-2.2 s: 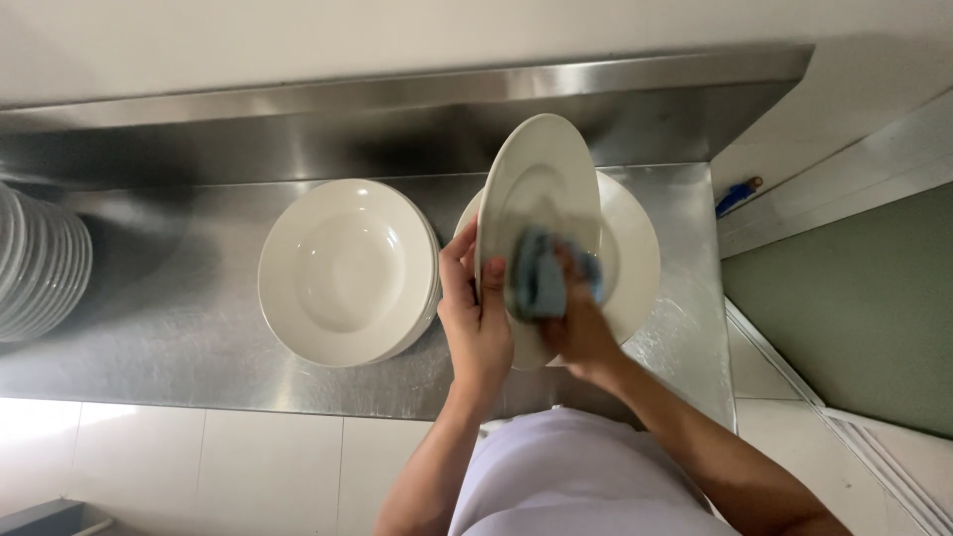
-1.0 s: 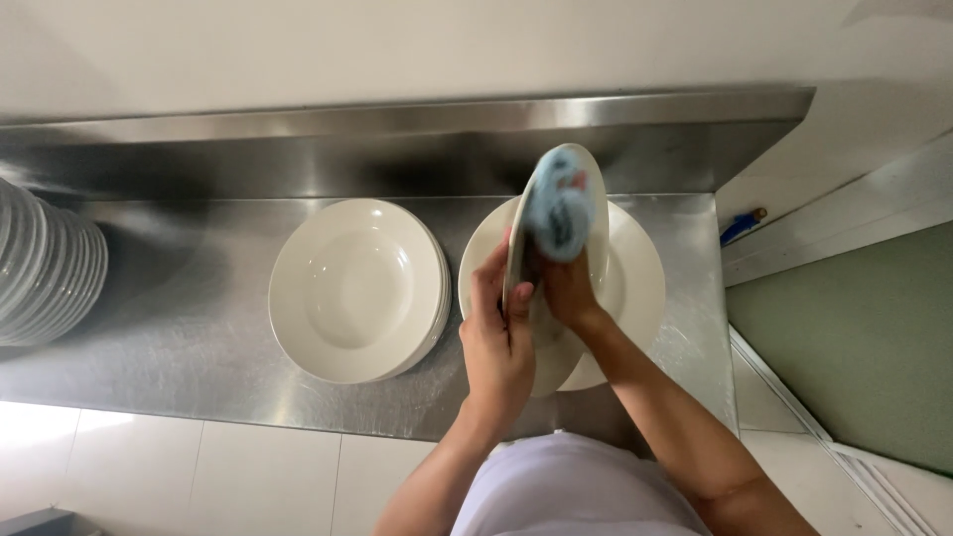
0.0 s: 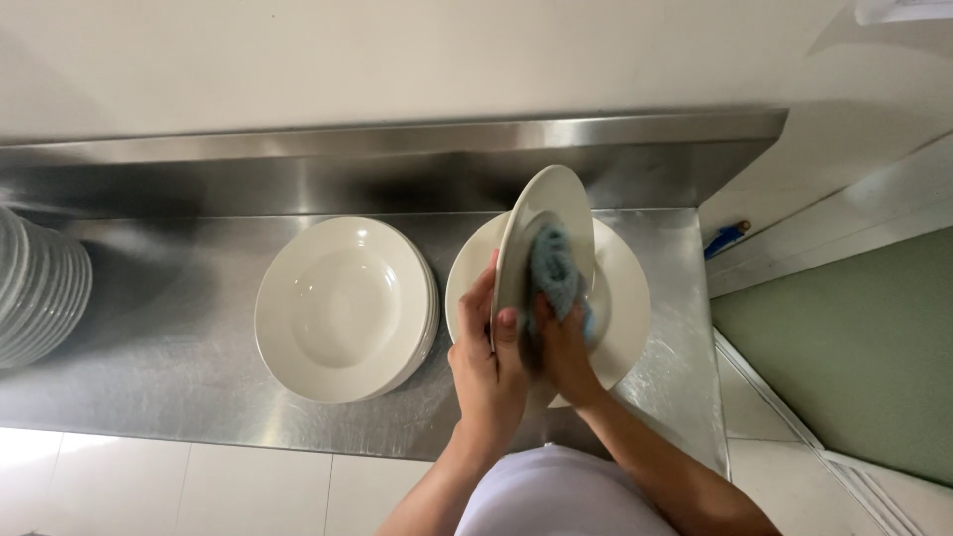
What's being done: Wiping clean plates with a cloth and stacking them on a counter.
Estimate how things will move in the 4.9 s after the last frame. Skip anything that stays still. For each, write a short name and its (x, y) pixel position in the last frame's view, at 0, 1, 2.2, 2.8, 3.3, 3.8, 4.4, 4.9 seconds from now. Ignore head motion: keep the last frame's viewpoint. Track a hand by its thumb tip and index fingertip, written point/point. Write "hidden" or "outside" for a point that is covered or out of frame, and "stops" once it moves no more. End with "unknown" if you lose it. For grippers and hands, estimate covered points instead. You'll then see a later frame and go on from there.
light blue cloth: (554, 274) (564, 319) (640, 314) (708, 225) (607, 237) (611, 225) (609, 233) (622, 228)
cream deep plate: (543, 283) (549, 288) (559, 328) (580, 274) (567, 276) (567, 276) (565, 283) (550, 281)
left hand: (506, 304)/(491, 264) (516, 321)/(502, 278) (613, 340)/(564, 264) (544, 296)/(537, 307) (520, 289)/(521, 316) (523, 298)/(523, 329) (528, 307)/(525, 335) (536, 318)/(525, 312)
right hand: (545, 295)/(557, 269) (546, 348)/(543, 324) (655, 350)/(620, 307) (662, 258)/(714, 224) (585, 265)/(606, 218) (589, 262)/(618, 202) (607, 240)/(611, 208) (598, 259)/(604, 242)

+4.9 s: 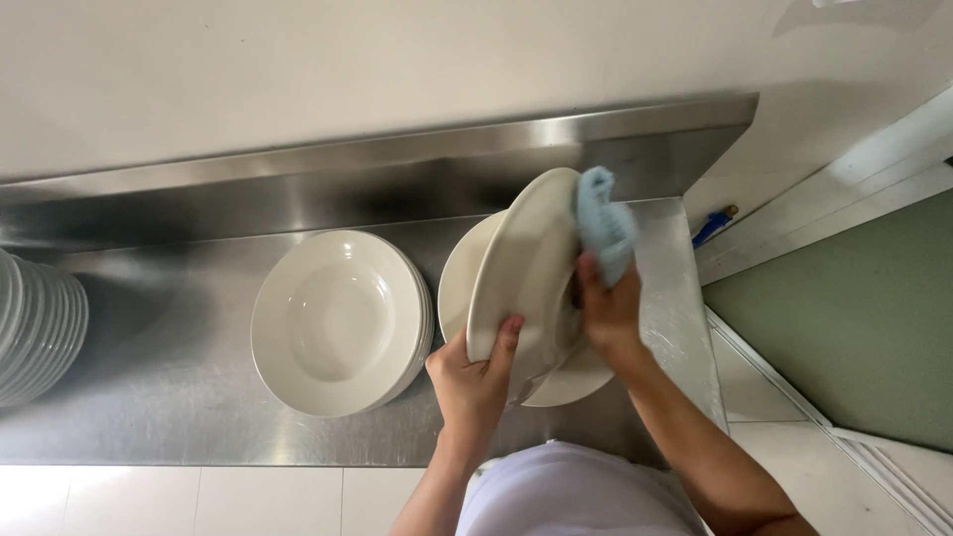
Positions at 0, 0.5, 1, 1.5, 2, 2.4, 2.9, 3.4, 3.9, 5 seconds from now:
light blue cloth: (605, 225) (602, 218) (592, 296) (566, 335) (618, 294) (599, 261) (549, 272) (569, 249) (574, 248) (564, 250)
cream deep plate: (532, 283) (536, 280) (520, 282) (500, 299) (446, 351) (419, 419) (313, 461) (406, 363) (457, 325) (458, 322)
left hand: (519, 321)/(509, 315) (506, 321)/(499, 325) (481, 317)/(487, 337) (478, 316)/(484, 324) (491, 366)/(475, 347) (450, 482)/(473, 448) (311, 449)/(301, 384) (383, 358)/(381, 368) (421, 334)/(409, 360) (420, 327)/(395, 361)
right hand: (582, 257)/(589, 239) (595, 246)/(590, 226) (579, 314)/(590, 292) (577, 353)/(543, 328) (679, 271)/(624, 259) (606, 297)/(561, 276) (537, 312)/(516, 285) (531, 273)/(552, 255) (541, 271)/(574, 245) (533, 274)/(577, 244)

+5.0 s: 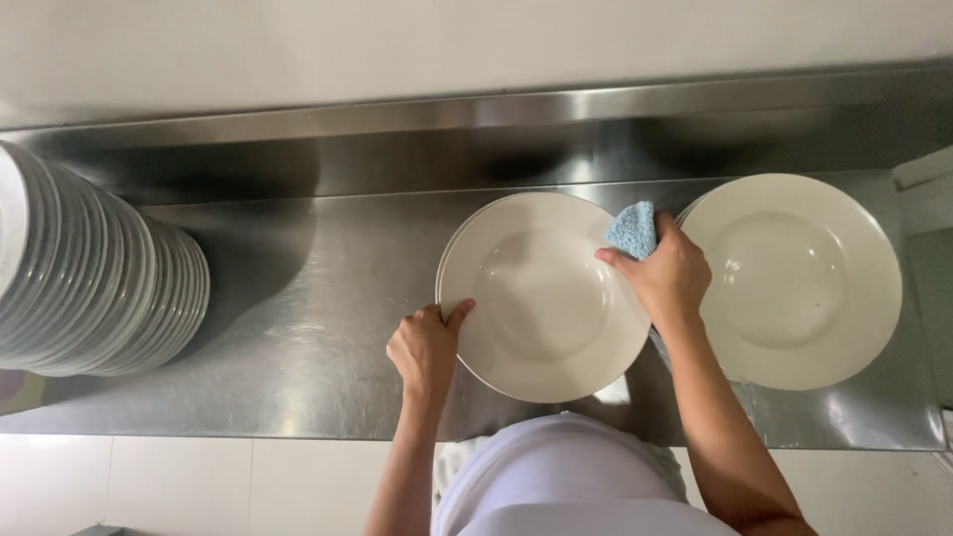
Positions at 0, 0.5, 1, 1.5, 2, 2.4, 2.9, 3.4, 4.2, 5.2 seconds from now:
light blue cloth: (633, 231) (683, 227) (750, 255) (752, 296) (746, 300) (731, 294) (727, 296) (716, 269) (584, 285) (596, 308)
cream deep plate: (546, 298) (546, 289) (485, 289) stops
cream deep plate: (788, 281) (788, 281) (788, 281) (788, 281) (788, 281) (619, 281) (613, 285) (607, 284) (603, 272) (613, 266)
left hand: (473, 301)/(443, 334) (467, 300)/(438, 327) (553, 317)/(535, 293) (572, 307)/(555, 277) (568, 306)/(526, 257) (557, 303)/(520, 249) (568, 314)/(540, 266) (571, 331)/(545, 259) (572, 344)/(541, 246) (584, 341)/(559, 240)
right hand: (597, 254)/(647, 225) (653, 218)/(683, 207) (757, 237)/(770, 227) (735, 293)/(753, 278) (735, 297)/(769, 268) (721, 297)/(753, 263) (719, 294)/(750, 261) (691, 304)/(690, 284) (575, 308)/(579, 256) (624, 298)/(633, 249)

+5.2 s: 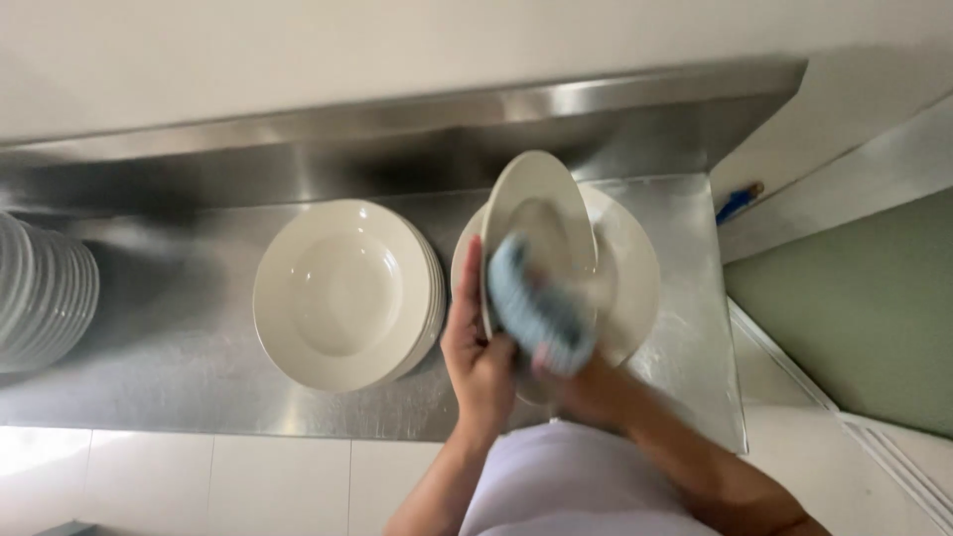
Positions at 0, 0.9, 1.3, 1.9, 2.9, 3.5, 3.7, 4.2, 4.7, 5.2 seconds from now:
light blue cloth: (536, 310) (555, 215) (556, 237) (576, 251) (575, 360) (578, 356) (580, 352) (623, 306) (652, 248) (646, 219)
cream deep plate: (539, 268) (557, 277) (574, 275) (562, 287) (534, 294) (534, 307) (535, 307) (559, 324) (608, 313) (596, 295)
left hand: (504, 342)/(470, 244) (528, 344)/(490, 238) (534, 344)/(501, 240) (527, 342)/(486, 242) (531, 335)/(518, 254) (546, 322)/(526, 266) (546, 323)/(521, 267) (606, 348)/(537, 259) (601, 324)/(583, 294) (576, 305)/(569, 284)
right hand: (563, 299)/(570, 251) (535, 245)/(568, 205) (546, 239)/(562, 214) (555, 275)/(581, 230) (552, 394)/(557, 358) (564, 395)/(566, 367) (566, 393)/(571, 372) (634, 359)/(614, 326) (666, 306)/(644, 281) (623, 264)/(617, 199)

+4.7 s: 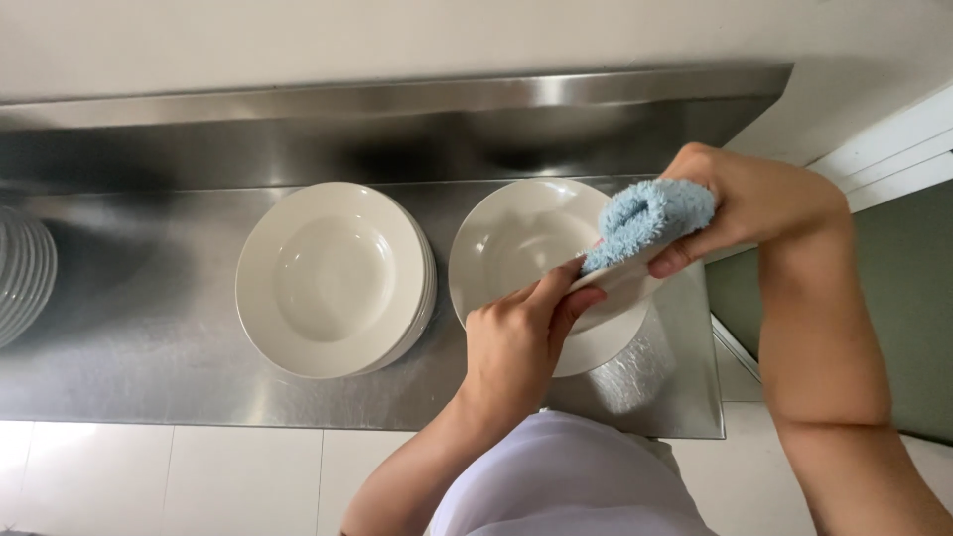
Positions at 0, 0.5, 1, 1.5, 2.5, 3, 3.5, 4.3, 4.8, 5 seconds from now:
light blue cloth: (648, 222) (642, 194) (629, 236) (606, 270) (612, 251) (612, 241) (631, 216) (663, 182) (655, 160) (632, 167)
cream deep plate: (608, 280) (597, 263) (588, 270) (590, 268) (593, 255) (590, 252) (593, 250) (569, 253) (586, 276) (580, 271)
left hand: (598, 294)/(580, 264) (574, 275)/(567, 255) (572, 278)/(564, 270) (555, 288)/(562, 244) (566, 267)/(562, 249) (558, 268)/(558, 250) (564, 270)/(558, 247) (503, 313)/(498, 299) (544, 352)/(547, 324) (569, 312)/(558, 304)
right hand: (659, 279)/(638, 255) (618, 239)/(615, 173) (581, 265)/(635, 224) (554, 325)/(582, 287) (569, 305)/(594, 271) (571, 295)/(593, 253) (614, 265)/(645, 206) (667, 208)/(653, 185) (656, 165)/(650, 164) (609, 179)/(615, 166)

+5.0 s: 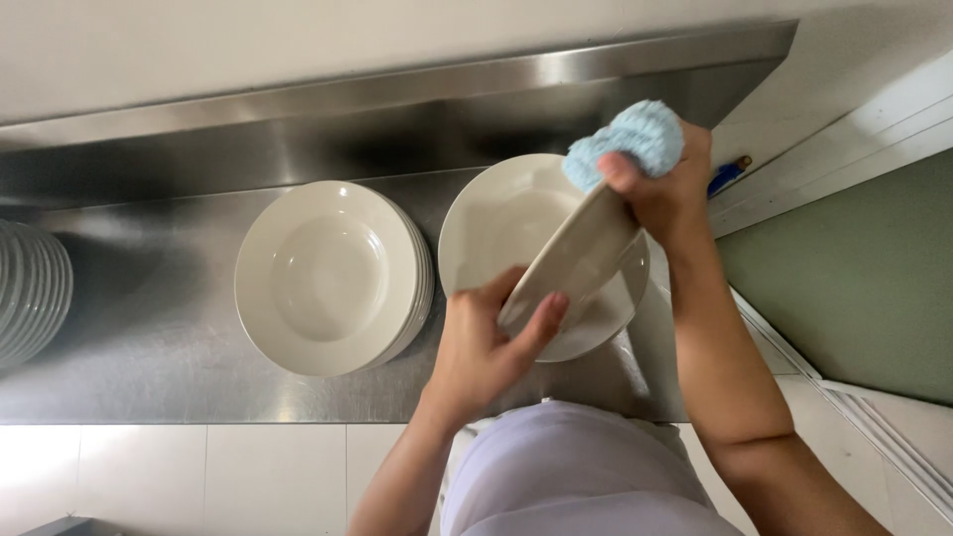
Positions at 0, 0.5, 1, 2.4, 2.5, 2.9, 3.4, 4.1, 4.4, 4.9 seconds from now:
light blue cloth: (625, 144) (588, 214) (613, 208) (623, 192) (609, 209) (631, 217) (631, 279) (623, 216) (565, 230) (519, 211)
cream deep plate: (575, 261) (544, 258) (569, 243) (562, 233) (563, 239) (555, 233) (597, 251) (541, 331) (498, 329) (438, 320)
left hand: (563, 305)/(553, 296) (541, 263)/(539, 248) (562, 265)/(555, 253) (547, 273)/(538, 262) (552, 284)/(543, 265) (537, 276)/(533, 271) (551, 323)/(543, 293) (487, 438)/(521, 425) (425, 471)/(360, 375) (328, 364)/(331, 356)
right hand: (601, 159)/(608, 144) (594, 208)/(606, 167) (584, 267)/(603, 219) (613, 232)/(624, 186) (580, 263)/(596, 218) (640, 218)/(618, 212) (666, 231)/(615, 236) (648, 258)/(586, 240) (591, 265)/(525, 240) (530, 254)/(500, 236)

